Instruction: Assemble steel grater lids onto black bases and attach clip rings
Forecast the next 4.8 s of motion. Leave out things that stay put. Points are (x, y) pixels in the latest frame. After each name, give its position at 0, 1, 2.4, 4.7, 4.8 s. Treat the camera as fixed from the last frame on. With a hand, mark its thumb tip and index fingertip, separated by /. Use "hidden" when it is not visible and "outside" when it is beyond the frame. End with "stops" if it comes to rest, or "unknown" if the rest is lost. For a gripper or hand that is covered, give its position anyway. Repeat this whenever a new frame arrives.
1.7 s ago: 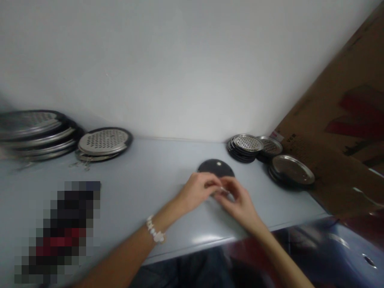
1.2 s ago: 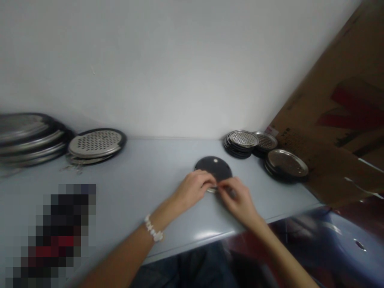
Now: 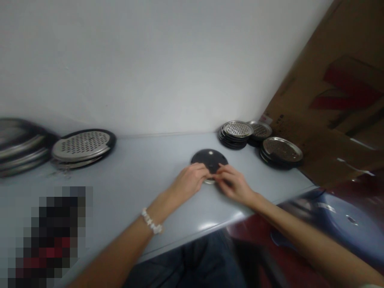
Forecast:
black base with steel lid assembled: (209, 165) (215, 164) (219, 162) (71, 139) (71, 139)
left hand: (206, 176)/(211, 180) (214, 176)/(218, 180) (219, 174)/(225, 176) unknown
right hand: (218, 179)/(214, 183) (225, 177)/(222, 180) (231, 177)/(228, 182) (238, 139)/(238, 139) (235, 136)/(238, 136)

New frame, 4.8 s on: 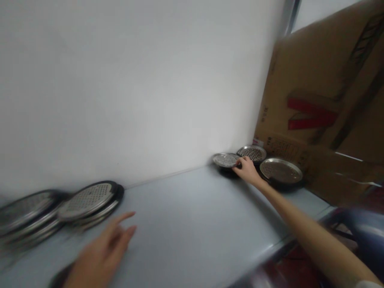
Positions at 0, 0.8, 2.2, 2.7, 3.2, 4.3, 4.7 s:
black round base: hidden (230, 164) (212, 202) (211, 197) (213, 195) stops
plain steel dish: hidden (230, 161) (205, 207) (196, 225) (188, 244) stops
shiny spiked steel grater disc: (226, 159) (229, 156) (156, 211) (154, 213) (162, 209) (190, 240) (190, 239)
perforated steel lid: (226, 161) (229, 158) (157, 213) stops
left hand: (143, 227)/(141, 214) (223, 159)/(222, 159) (144, 198)/(146, 200) (176, 214)/(182, 214) (167, 217)/(163, 197) (195, 257)/(194, 222) (194, 260)/(192, 218)
right hand: (233, 165)/(235, 164) (236, 164)/(239, 162) (211, 188)/(205, 187) (211, 184)/(208, 184) (209, 182)/(207, 182) (208, 183)/(206, 186) (208, 184)/(205, 187)

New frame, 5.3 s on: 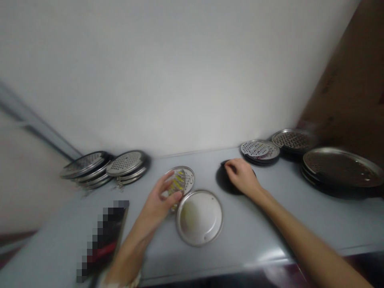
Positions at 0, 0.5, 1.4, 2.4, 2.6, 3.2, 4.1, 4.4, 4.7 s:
shiny spiked steel grater disc: (176, 188) (190, 206) (196, 222) (204, 220) (207, 220) (200, 218) stops
left hand: (181, 189)/(173, 173) (189, 212)/(186, 185) (195, 235)/(194, 203) (208, 234)/(204, 203) (216, 235)/(209, 199) (204, 227)/(192, 187) (202, 226)/(199, 193) (201, 232)/(200, 201) (200, 230)/(198, 202)
right hand: (227, 167)/(224, 169) (208, 196)/(207, 195) (213, 199)/(211, 201) (214, 192)/(206, 197) (212, 192)/(205, 198) (211, 193)/(205, 198) (210, 197)/(204, 198) stops

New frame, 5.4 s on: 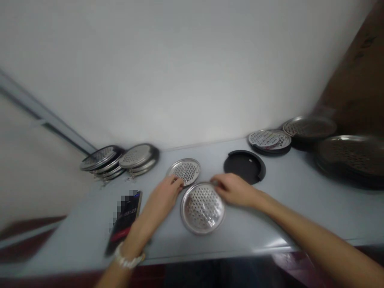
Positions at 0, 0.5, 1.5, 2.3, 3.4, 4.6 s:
black round base: (245, 167) (245, 167) (245, 167) (242, 168) (216, 201) (215, 194)
perforated steel lid: (184, 173) (167, 169) (202, 207) (203, 206) (210, 204) hidden
left hand: (180, 187)/(184, 188) (155, 169)/(153, 167) (179, 206)/(185, 201) (202, 236)/(191, 200) (213, 235)/(205, 196) (167, 185)/(166, 186)
right hand: (216, 188)/(211, 187) (216, 186)/(211, 188) (213, 236)/(214, 195) (245, 176)/(245, 165) (226, 195)/(228, 196) (207, 165)/(205, 165)

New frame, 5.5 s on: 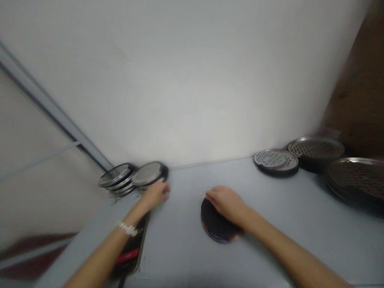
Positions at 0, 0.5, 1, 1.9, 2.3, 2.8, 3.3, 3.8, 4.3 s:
small wire clip: (168, 196) (167, 198) (173, 204) (211, 182) (210, 182) (212, 179) (215, 176) stops
small metal clip ring: (204, 194) (204, 191) (206, 190) (213, 181) (213, 181) (213, 181) hidden hidden hidden
left hand: (174, 191)/(171, 190) (170, 195)/(167, 194) (174, 195)/(174, 193) (212, 183)/(214, 183) (211, 181)/(212, 182) (212, 182)/(215, 182) (217, 186)/(223, 189) (217, 188)/(222, 188) (216, 189)/(222, 191)
right hand: (207, 197)/(209, 202) (207, 194)/(206, 199) (208, 192)/(207, 198) (210, 182)/(214, 186) (209, 184)/(211, 186) (209, 182)/(211, 184) (213, 180)/(213, 181) stops

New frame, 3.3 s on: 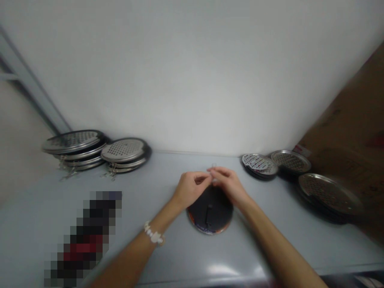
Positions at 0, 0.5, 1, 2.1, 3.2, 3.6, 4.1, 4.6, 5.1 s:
small wire clip: (213, 168) (212, 168) (212, 169) (206, 177) (208, 174) (211, 174) (209, 175) (210, 174) (207, 173)
left hand: (212, 179)/(216, 182) (211, 180)/(216, 182) (209, 182)/(214, 184) (202, 181)/(203, 184) (208, 176)/(206, 181) (210, 176)/(208, 173) (210, 177)/(210, 173) (212, 180)/(211, 174) (210, 179)/(205, 175)

